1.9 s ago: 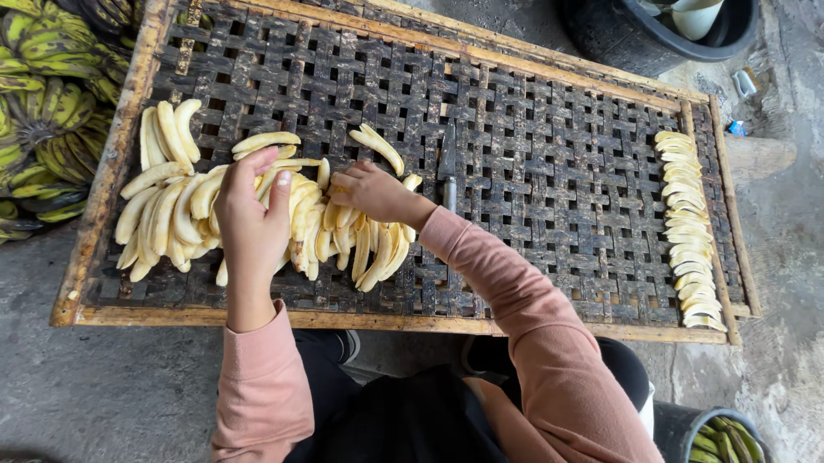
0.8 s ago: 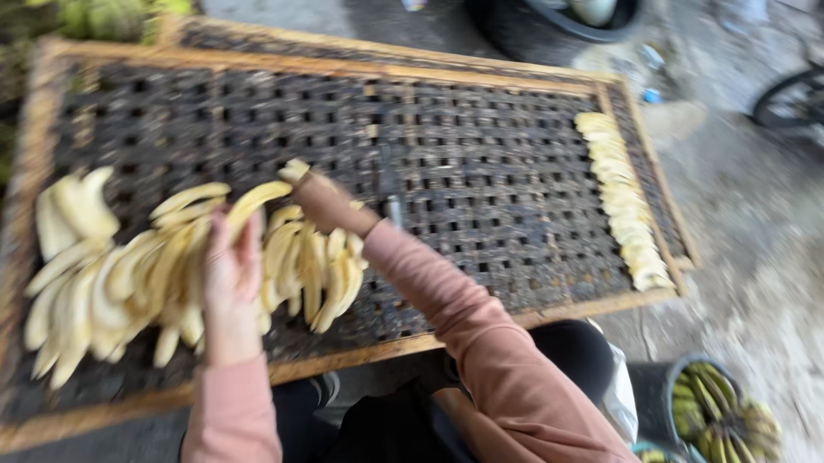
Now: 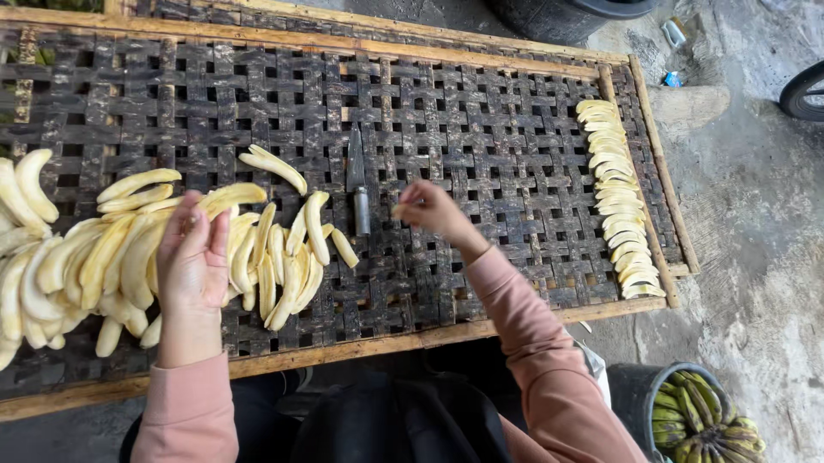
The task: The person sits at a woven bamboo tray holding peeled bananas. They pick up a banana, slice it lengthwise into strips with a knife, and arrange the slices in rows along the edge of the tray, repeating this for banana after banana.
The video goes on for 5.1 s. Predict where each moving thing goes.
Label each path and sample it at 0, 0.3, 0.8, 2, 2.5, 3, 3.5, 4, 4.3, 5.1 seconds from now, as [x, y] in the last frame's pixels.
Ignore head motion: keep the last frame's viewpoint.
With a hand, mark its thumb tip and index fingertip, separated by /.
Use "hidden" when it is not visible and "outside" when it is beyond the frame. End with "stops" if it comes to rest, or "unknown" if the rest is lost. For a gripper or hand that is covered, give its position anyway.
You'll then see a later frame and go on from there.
long yellow banana slice: [232, 197] [218, 242] [240, 261] [342, 255] [458, 162] [589, 93] [585, 99] [599, 65] [587, 95] [586, 85]
short banana slice: [344, 247] [344, 247] [317, 237] [545, 192] [638, 121] [604, 97] [596, 103] [584, 95] stops
left hand: [197, 213]/[193, 197] [189, 209]/[196, 198] [229, 233]/[227, 220] [337, 258]/[343, 247] [473, 151]/[470, 152] [609, 73]/[599, 72] [600, 93]/[590, 88] [618, 57]/[616, 51] [599, 87]/[602, 77] [593, 70]/[606, 41]
right hand: [396, 210]/[399, 207] [354, 247]/[355, 243] [321, 253]/[324, 246] [557, 190]/[552, 183] [642, 114]/[643, 110] [611, 87]/[612, 85] [605, 98]/[607, 93] [614, 71]/[614, 65] [614, 81]/[615, 79] [665, 135]/[668, 128]

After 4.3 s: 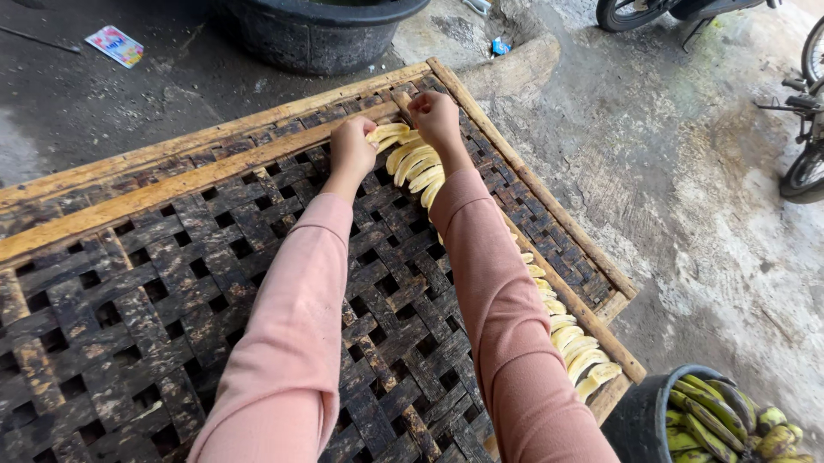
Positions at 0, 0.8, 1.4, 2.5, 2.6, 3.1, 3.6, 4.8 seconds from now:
left hand: [386, 129]/[382, 112] [321, 145]/[309, 86] unknown
right hand: [409, 104]/[407, 100] [505, 197]/[503, 186] outside outside outside outside unknown

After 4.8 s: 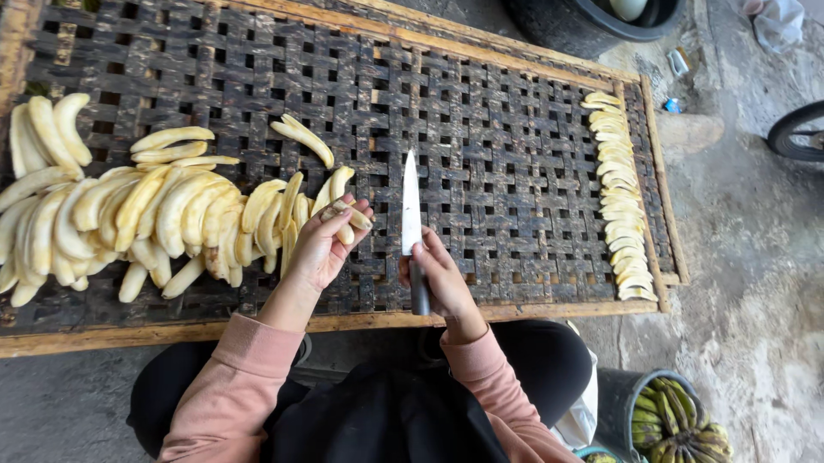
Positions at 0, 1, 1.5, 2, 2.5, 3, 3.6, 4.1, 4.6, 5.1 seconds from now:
knife with a gray handle: [413, 231] [360, 252] [355, 244] [351, 226] [377, 212] [416, 225] [390, 231] [406, 233] [403, 205] [431, 203]
banana piece with a brown tip: [348, 213] [355, 220] [359, 225] [367, 239] [386, 234] [405, 258] stops
short pale banana piece: [344, 233] [344, 249] [345, 254] [351, 258] [361, 244] [364, 251] [388, 210] [417, 221] [420, 234] [375, 213]
left hand: [346, 211]/[352, 195] [352, 214]/[363, 199] [355, 218]/[369, 206] [356, 229]/[376, 214] [384, 244]/[387, 227] [367, 224]/[378, 217] [378, 190]/[393, 174] [407, 201]/[428, 190] [409, 219]/[433, 204] [381, 203]/[387, 194]
right hand: [407, 250]/[409, 227] [382, 273]/[376, 236] [380, 268]/[375, 233] [380, 257]/[379, 222] [405, 249]/[414, 213] [439, 255]/[418, 228] [414, 262]/[413, 217] [430, 267]/[432, 221] [427, 251]/[442, 206] [440, 225]/[453, 193]

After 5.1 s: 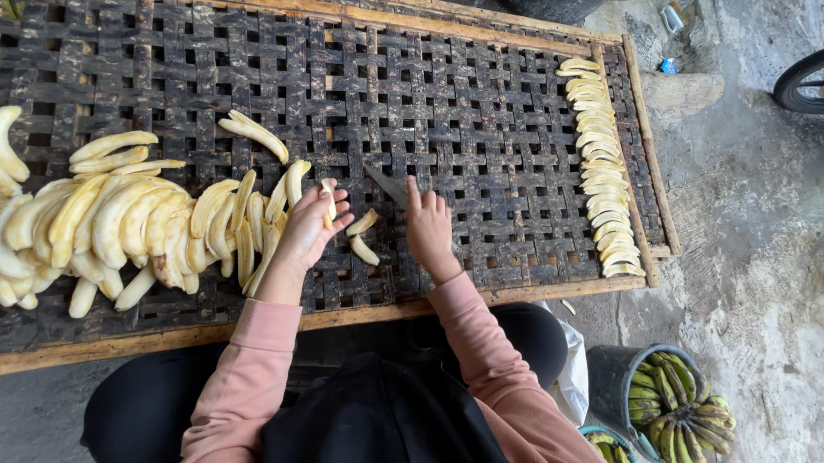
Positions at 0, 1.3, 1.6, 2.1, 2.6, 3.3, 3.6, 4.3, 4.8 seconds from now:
short pale banana piece: [328, 203] [630, 13] [632, 21] [612, 35] [613, 34] [616, 41] [620, 41] [620, 41] [610, 41]
left hand: [332, 193]/[339, 183] [572, 37]/[570, 30] [575, 27]/[581, 22] [567, 57]/[566, 53] [562, 45]/[565, 47] [567, 51]/[563, 58] [576, 64]/[574, 69] [574, 61]/[571, 57] [569, 26]/[565, 38]
right hand: [401, 211]/[410, 176] [624, 49]/[625, 41] [606, 37]/[601, 30] [594, 55]/[587, 49] [579, 57]/[577, 51] [582, 72]/[583, 62] [584, 64]/[584, 58] [594, 60]/[591, 50] [593, 51]/[594, 41]

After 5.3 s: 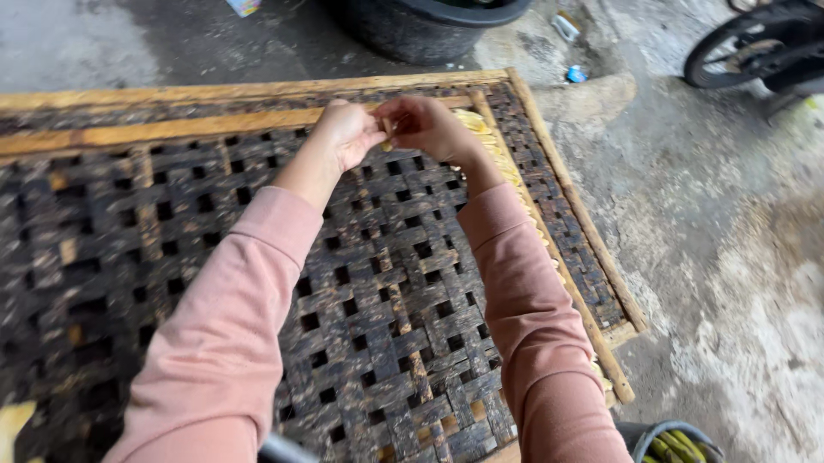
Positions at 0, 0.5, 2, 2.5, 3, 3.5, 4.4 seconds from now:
banana piece with a brown tip: hidden outside [220, 242] [395, 116] [398, 118] [399, 116] [324, 179]
left hand: [379, 112]/[389, 97] [111, 402]/[101, 367] [220, 238]/[230, 224] [396, 95]/[391, 88] [382, 105]/[386, 108] [382, 114]/[386, 114] outside
right hand: [392, 144]/[377, 116] [351, 189]/[338, 173] [434, 90]/[444, 76] [438, 114]/[428, 91] [414, 119]/[409, 107] [406, 116]/[416, 116] [260, 405]/[258, 337]

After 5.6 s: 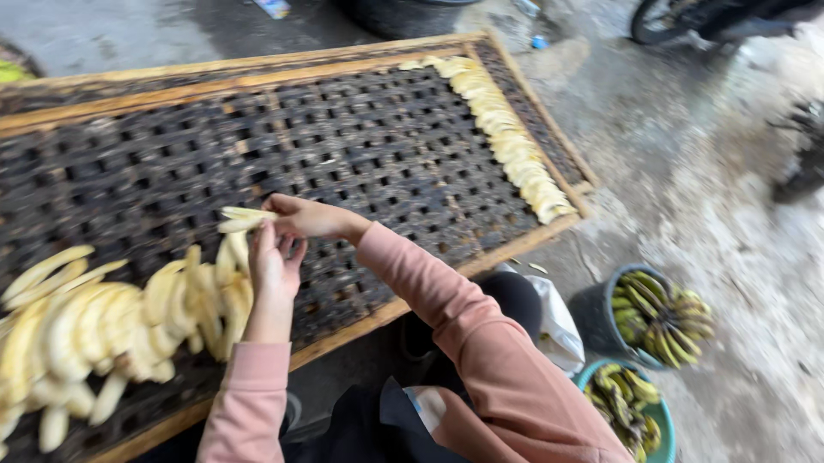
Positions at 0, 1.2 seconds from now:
split peeled banana strips: [249, 219] [521, 221]
left hand: [264, 219]/[271, 213] [528, 209]/[527, 208]
right hand: [265, 221]/[259, 219] [547, 229]/[547, 221]

